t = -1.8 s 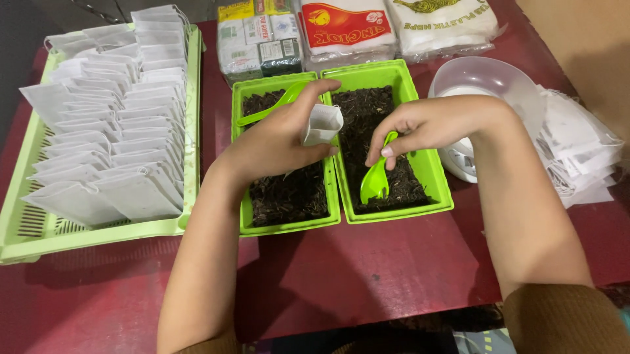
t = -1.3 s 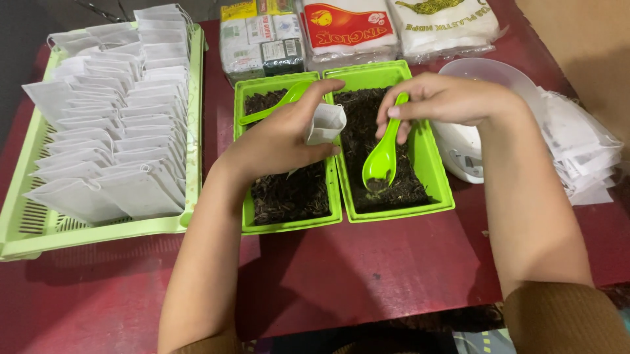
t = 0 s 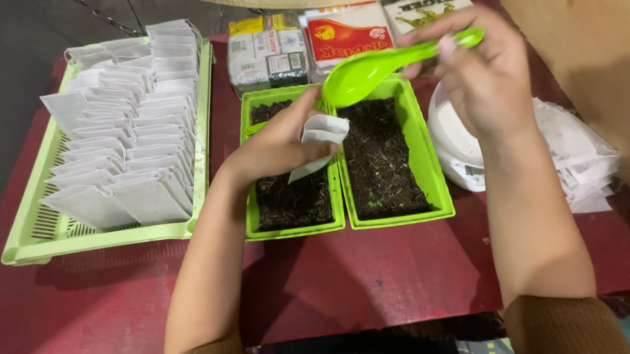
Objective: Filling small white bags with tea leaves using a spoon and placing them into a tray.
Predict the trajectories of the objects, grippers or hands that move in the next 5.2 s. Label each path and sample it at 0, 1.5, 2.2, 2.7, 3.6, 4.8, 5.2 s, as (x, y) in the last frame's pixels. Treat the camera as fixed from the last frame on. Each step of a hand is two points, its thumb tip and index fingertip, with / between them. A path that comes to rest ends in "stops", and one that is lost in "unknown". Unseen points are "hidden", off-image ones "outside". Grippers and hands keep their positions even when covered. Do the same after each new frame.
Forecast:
small white drawstring tea bag: (319, 144) (346, 114) (346, 119) (345, 119) (347, 103) (350, 120) (348, 130)
green plastic spoon: (394, 62) (392, 102) stops
left hand: (331, 150)/(338, 94) (352, 158)/(345, 102) (354, 156)/(344, 119) (358, 152)/(348, 122) (387, 206)/(348, 144) (349, 158)/(342, 113) (348, 166)/(343, 135)
right hand: (437, 44)/(426, 38) (358, 147)/(352, 134) (357, 141)/(353, 132) (356, 148)/(355, 135) (361, 119)/(351, 109) (358, 143)/(347, 128) (356, 145)/(344, 133)

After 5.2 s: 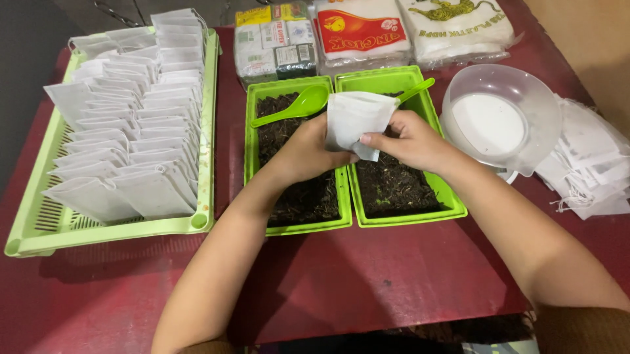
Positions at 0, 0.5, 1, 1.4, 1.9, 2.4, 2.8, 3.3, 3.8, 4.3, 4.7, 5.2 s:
small white drawstring tea bag: (357, 124) (362, 117) (361, 122) (361, 121) (362, 122) (361, 114) (359, 106) (358, 99) (361, 95) (357, 94) (354, 100) (352, 94)
left hand: (356, 162)/(352, 128) (358, 158)/(355, 133) (356, 160)/(354, 133) (355, 160)/(354, 131) (353, 157)/(352, 133) (363, 149)/(356, 127) (358, 134)/(349, 118) (360, 136)/(354, 122) (359, 132)/(356, 118) (362, 136)/(355, 122) (359, 140)/(355, 119) (357, 137)/(352, 113)
right hand: (365, 140)/(353, 127) (367, 131)/(355, 117) (367, 136)/(357, 123) (367, 134)/(357, 122) (365, 135)/(355, 126) (368, 132)/(360, 124) (368, 132)/(365, 122) (368, 136)/(365, 117) (364, 138)/(363, 117) (368, 132)/(367, 112) (361, 138)/(356, 129) (359, 133)/(356, 132)

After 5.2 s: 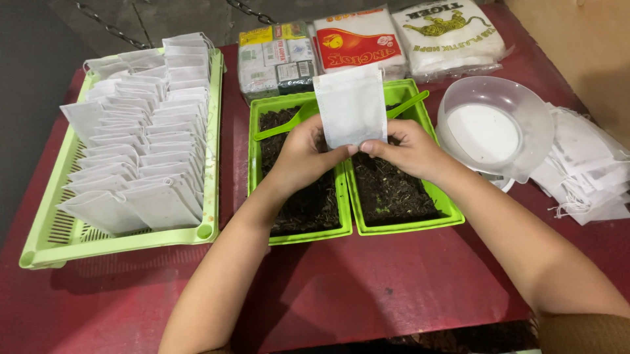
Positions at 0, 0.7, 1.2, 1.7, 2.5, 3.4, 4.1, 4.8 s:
small white drawstring tea bag: (351, 107) (355, 114) (344, 109) (350, 107) (354, 100) (370, 109) (368, 111) (372, 108)
left hand: (357, 148)/(352, 125) (353, 146)/(348, 118) (355, 150)/(350, 119) (356, 145)/(346, 113) (352, 142)/(344, 110) (358, 153)/(352, 126) stops
right hand: (359, 144)/(356, 143) (365, 145)/(359, 135) (370, 143)/(361, 132) (374, 140)/(364, 134) (372, 137)/(364, 137) (367, 146)/(363, 138) stops

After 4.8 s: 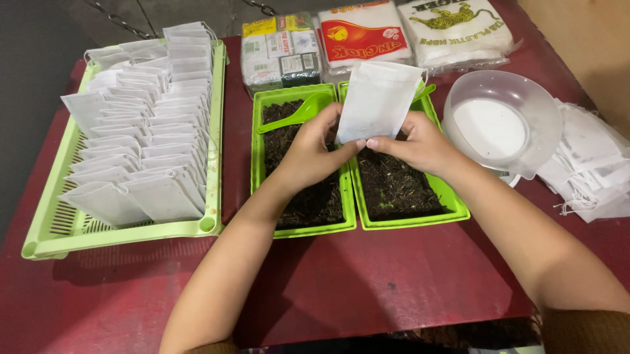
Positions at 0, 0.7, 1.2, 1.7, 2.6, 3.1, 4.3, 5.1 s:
small white drawstring tea bag: (377, 101) (376, 109) (377, 111) (375, 112) (376, 120) (374, 114) (369, 115) (365, 113)
left hand: (363, 143)/(360, 119) (361, 145)/(360, 117) (363, 139)/(357, 131) (358, 133)/(350, 136) (367, 147)/(359, 132) (363, 144)/(356, 126) (357, 129)/(352, 120) (357, 132)/(350, 117)
right hand: (370, 144)/(363, 126) (375, 136)/(367, 124) (378, 131)/(370, 122) (376, 131)/(371, 119) (373, 141)/(370, 127) (379, 136)/(374, 122) (376, 131)/(371, 114) (374, 128)/(374, 107)

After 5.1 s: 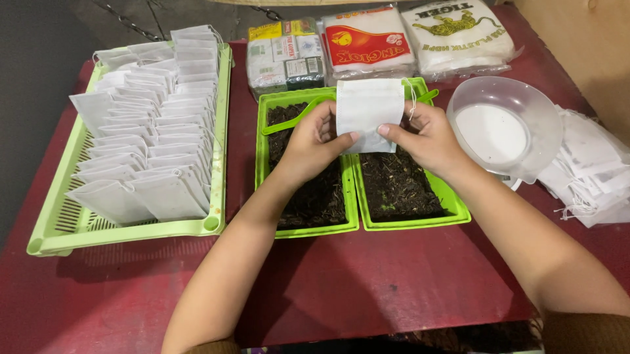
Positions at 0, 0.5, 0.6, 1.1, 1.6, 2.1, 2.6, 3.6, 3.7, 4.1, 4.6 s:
small white drawstring tea bag: (369, 116) (371, 117) (372, 118) (373, 118) (368, 119) (388, 124) (482, 95) (502, 119) stops
left hand: (361, 135)/(354, 120) (358, 136)/(356, 121) (364, 138)/(360, 121) (359, 137)/(354, 115) (358, 130)/(350, 120) (366, 131)/(358, 127) (468, 78)/(466, 74) (473, 98)/(479, 85) (473, 102)/(478, 88) (472, 105)/(480, 91) (466, 114)/(480, 102)
right hand: (378, 131)/(378, 111) (379, 130)/(379, 111) (378, 130)/(378, 112) (380, 129)/(379, 111) (379, 130)/(378, 110) (404, 117)/(399, 106) (517, 83)/(515, 70) (553, 91)/(542, 73) (550, 94)/(541, 73) (553, 95)/(546, 70) (545, 97)/(538, 77)

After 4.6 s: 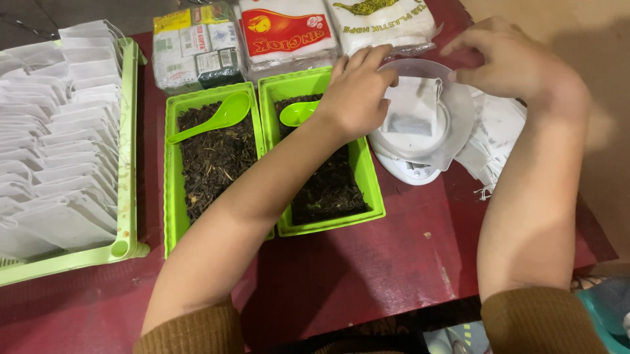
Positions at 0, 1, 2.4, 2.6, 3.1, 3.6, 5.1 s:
small white drawstring tea bag: (412, 107) (409, 106) (9, 235) outside outside outside hidden
left hand: (379, 102)/(391, 89) (378, 111)/(389, 82) (32, 185)/(20, 190) outside outside outside outside
right hand: (452, 79)/(447, 58) (420, 86)/(423, 84) (77, 194)/(97, 174) outside outside outside (222, 58)/(219, 58)

